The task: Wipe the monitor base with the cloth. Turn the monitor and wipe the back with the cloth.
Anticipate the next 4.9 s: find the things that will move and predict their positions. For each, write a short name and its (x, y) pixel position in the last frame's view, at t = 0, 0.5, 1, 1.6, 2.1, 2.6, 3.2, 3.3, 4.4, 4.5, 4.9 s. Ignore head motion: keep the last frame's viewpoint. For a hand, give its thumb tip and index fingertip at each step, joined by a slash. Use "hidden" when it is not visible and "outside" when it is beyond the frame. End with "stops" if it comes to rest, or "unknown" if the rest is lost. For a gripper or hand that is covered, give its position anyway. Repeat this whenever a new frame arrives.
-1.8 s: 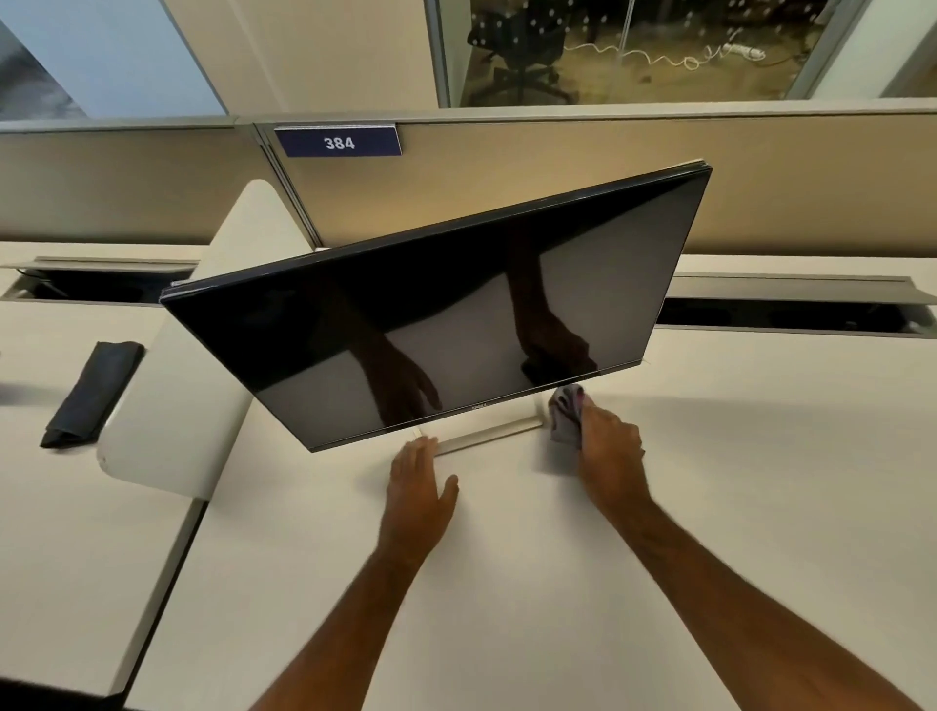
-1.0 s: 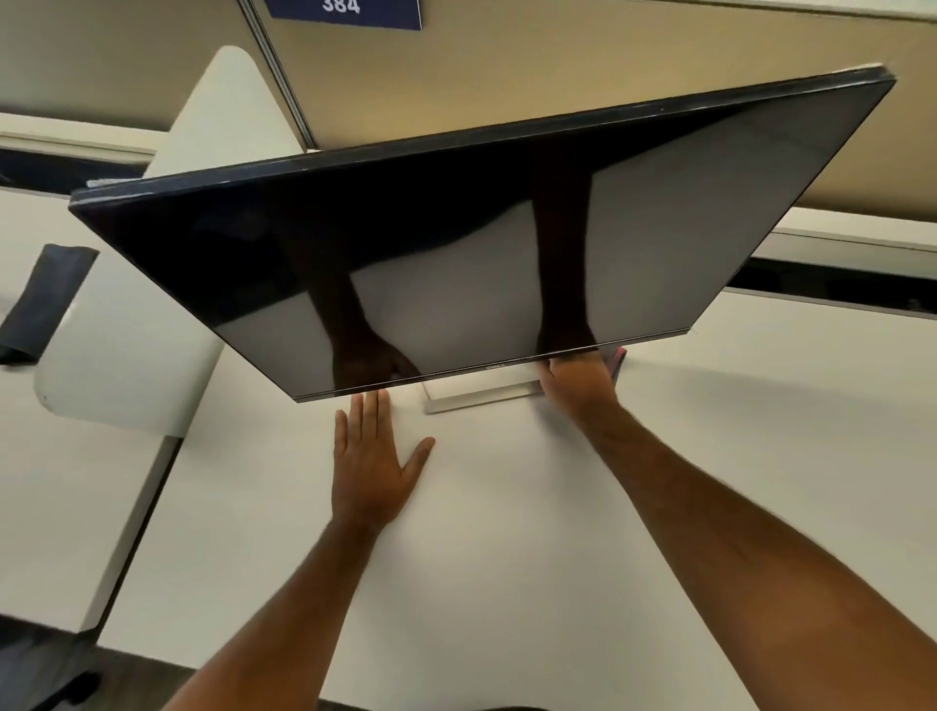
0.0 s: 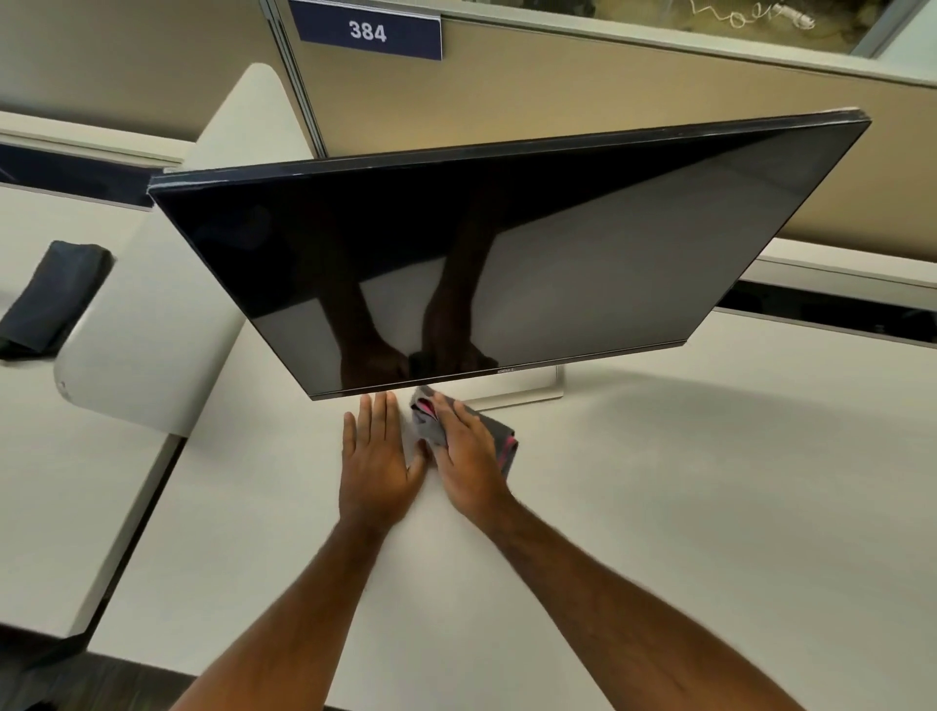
gray cloth with pink trim: (468, 428) (596, 407) (543, 440) (480, 410) (474, 421) (475, 405) (583, 396) (601, 381) (503, 447) (549, 473) (767, 319)
left hand: (422, 437)/(388, 395) (415, 438)/(387, 397) (415, 440)/(387, 396) (374, 444)/(356, 404) (372, 449)/(353, 408) (372, 449)/(352, 406) (373, 449)/(351, 406) (373, 449)/(352, 406) (382, 446)/(375, 412) (380, 438)/(373, 402) (268, 310)/(187, 265)
right hand: (432, 439)/(442, 393) (579, 410)/(580, 371) (508, 455)/(515, 410) (501, 430)/(491, 388) (433, 427)/(426, 383) (423, 418)/(417, 387) (548, 399)/(540, 364) (554, 376)/(556, 354) (521, 454)/(504, 437) (556, 439)/(539, 423) (818, 303)/(808, 266)

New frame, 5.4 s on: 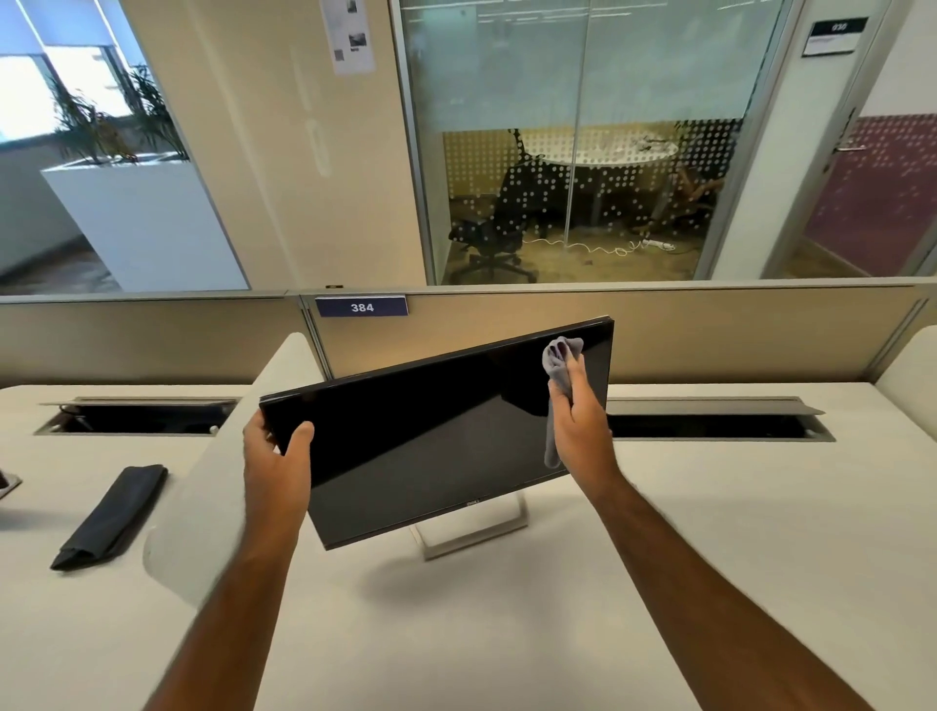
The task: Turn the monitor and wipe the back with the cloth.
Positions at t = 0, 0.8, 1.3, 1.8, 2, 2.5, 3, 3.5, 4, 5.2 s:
black Dell monitor: (447, 431) (437, 460) (457, 475) (505, 470) (529, 458) (558, 439) (568, 426) (588, 430) (551, 422) (525, 419)
gray cloth with pink trim: (559, 384) (492, 420) (490, 451) (545, 470) (581, 445) (721, 440) (798, 441) (786, 427) (778, 424) (722, 364)
left hand: (305, 424)/(278, 408) (308, 523)/(292, 498) (415, 594)/(402, 552) (585, 601)/(558, 552) (656, 603)/(616, 539) (762, 546)/(696, 477) (804, 497)/(745, 440) (623, 420)/(628, 405) (388, 337)/(375, 331) (361, 384)/(348, 374)
right hand: (555, 382)/(564, 349) (488, 414)/(494, 385) (485, 419)/(475, 397) (540, 445)/(520, 429) (582, 443)/(556, 431) (729, 432)/(704, 417) (812, 428)/(801, 407) (781, 431)/(792, 405) (771, 438)/(785, 410) (728, 362)/(727, 340)

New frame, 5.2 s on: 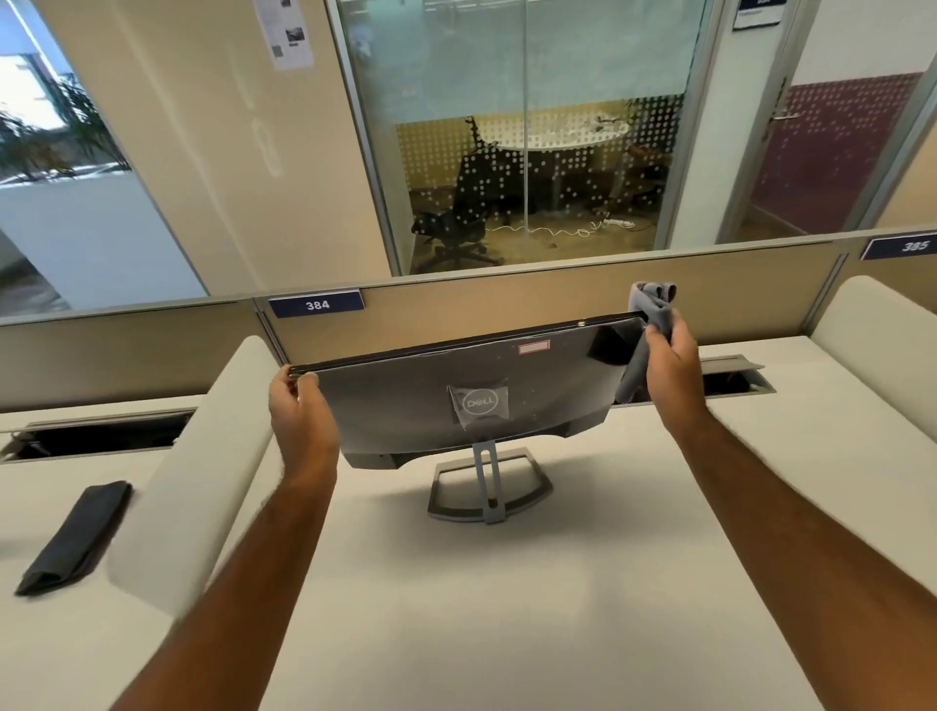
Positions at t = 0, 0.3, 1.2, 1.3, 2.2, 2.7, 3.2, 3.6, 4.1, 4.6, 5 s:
black Dell monitor: (476, 396) (471, 397) (487, 380) (491, 375) (450, 381) (452, 380) (466, 379) (477, 376) stops
gray cloth with pink trim: (649, 325) (630, 317) (614, 349) (595, 340) (542, 344) (517, 355) (579, 331) (614, 316) (604, 338) (590, 368) (584, 362)
left hand: (305, 375)/(295, 366) (315, 393)/(279, 388) (494, 372)/(472, 314) (504, 375)/(485, 316) (492, 392)/(483, 323) (496, 390)/(483, 323) (497, 386)/(482, 323) (503, 381)/(482, 322) stops
right hand: (653, 323)/(652, 303) (637, 311)/(633, 292) (629, 349)/(631, 338) (600, 348)/(607, 331) (547, 371)/(552, 342) (529, 379)/(527, 348) (572, 359)/(579, 330) (613, 345)/(616, 314) (601, 363)/(607, 334) (595, 386)/(596, 357) (586, 387)/(590, 359)

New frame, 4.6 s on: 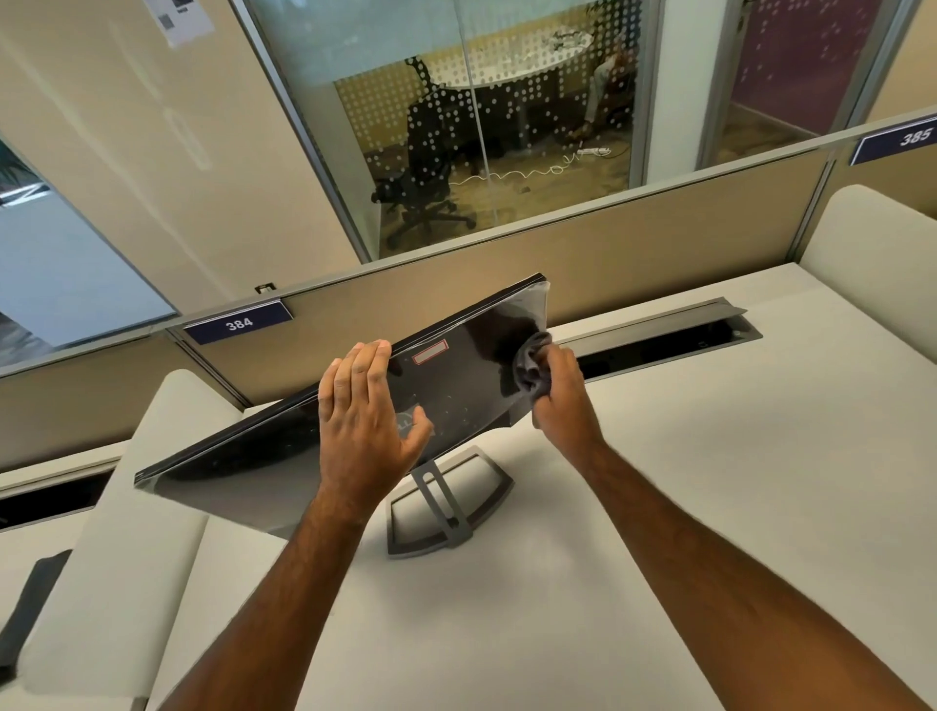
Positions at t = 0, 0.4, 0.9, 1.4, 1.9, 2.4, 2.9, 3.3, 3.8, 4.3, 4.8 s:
gray cloth with pink trim: (531, 364) (523, 358) (540, 331) (545, 385) (518, 422) (525, 400) (523, 409) (507, 430) (505, 429) (534, 403) (519, 405)
right hand: (541, 383)/(537, 351) (530, 387)/(529, 354) (531, 354)/(541, 330) (541, 372)/(552, 356) (517, 407)/(531, 391) (525, 394)/(538, 380) (530, 406)/(538, 394) (513, 429)/(531, 412) (510, 428)/(529, 411) (539, 393)/(547, 383) (525, 400)/(540, 384)

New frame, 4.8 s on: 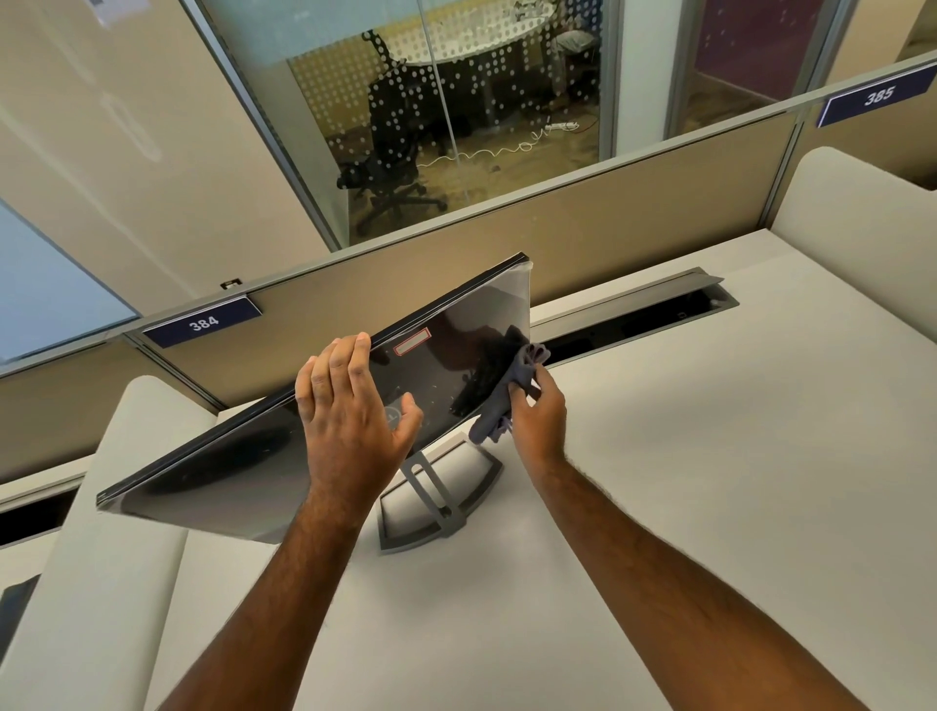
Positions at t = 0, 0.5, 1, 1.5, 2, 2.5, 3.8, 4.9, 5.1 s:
gray cloth with pink trim: (505, 388) (499, 391) (494, 403) (502, 409) (520, 323) (487, 316) (483, 321) (475, 413) (491, 423)
right hand: (511, 384)/(525, 366) (495, 395)/(511, 368) (491, 400)/(499, 373) (499, 400)/(504, 374) (523, 327)/(528, 299) (485, 314)/(491, 288) (492, 346)/(480, 321) (473, 426)/(468, 404) (486, 408)/(487, 392)

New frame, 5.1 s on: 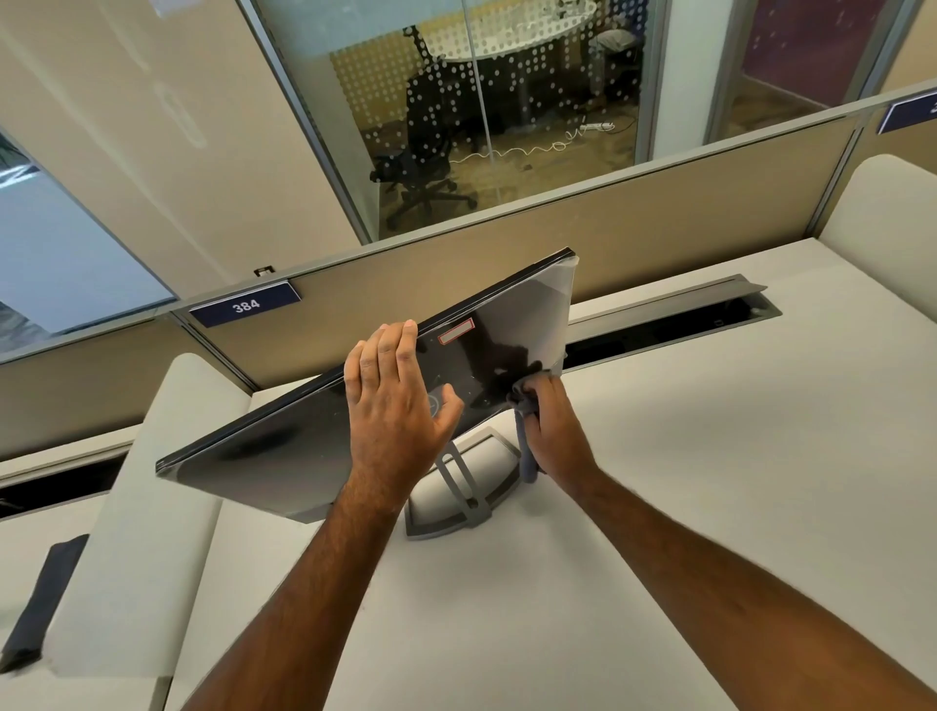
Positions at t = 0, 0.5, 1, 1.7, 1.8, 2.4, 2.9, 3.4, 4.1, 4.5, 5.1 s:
black Dell monitor: (406, 390) (403, 393) (399, 396) (398, 396) (400, 397) (395, 396) (396, 396) (396, 398) (397, 397) (393, 400) (382, 402)
gray cloth with pink trim: (524, 418) (506, 416) (480, 404) (474, 416) (480, 424) (473, 438) (459, 412) (457, 403) (432, 336) (441, 352) (421, 346)
left hand: (444, 380)/(401, 325) (445, 382)/(402, 325) (398, 407)/(363, 344) (410, 407)/(364, 342) (408, 408)/(364, 342) (409, 411)/(365, 343) (409, 407)/(365, 342) (412, 412)/(364, 345) (409, 409)/(363, 345) (389, 417)/(355, 347) (331, 446)/(290, 382)
right hand: (519, 403)/(522, 387) (501, 420)/(503, 398) (483, 417)/(476, 393) (476, 425)/(474, 407) (475, 437)/(475, 419) (469, 404)/(470, 387) (459, 420)/(457, 398) (461, 391)/(458, 371) (433, 369)/(425, 342) (441, 382)/(434, 358) (420, 380)/(410, 358)

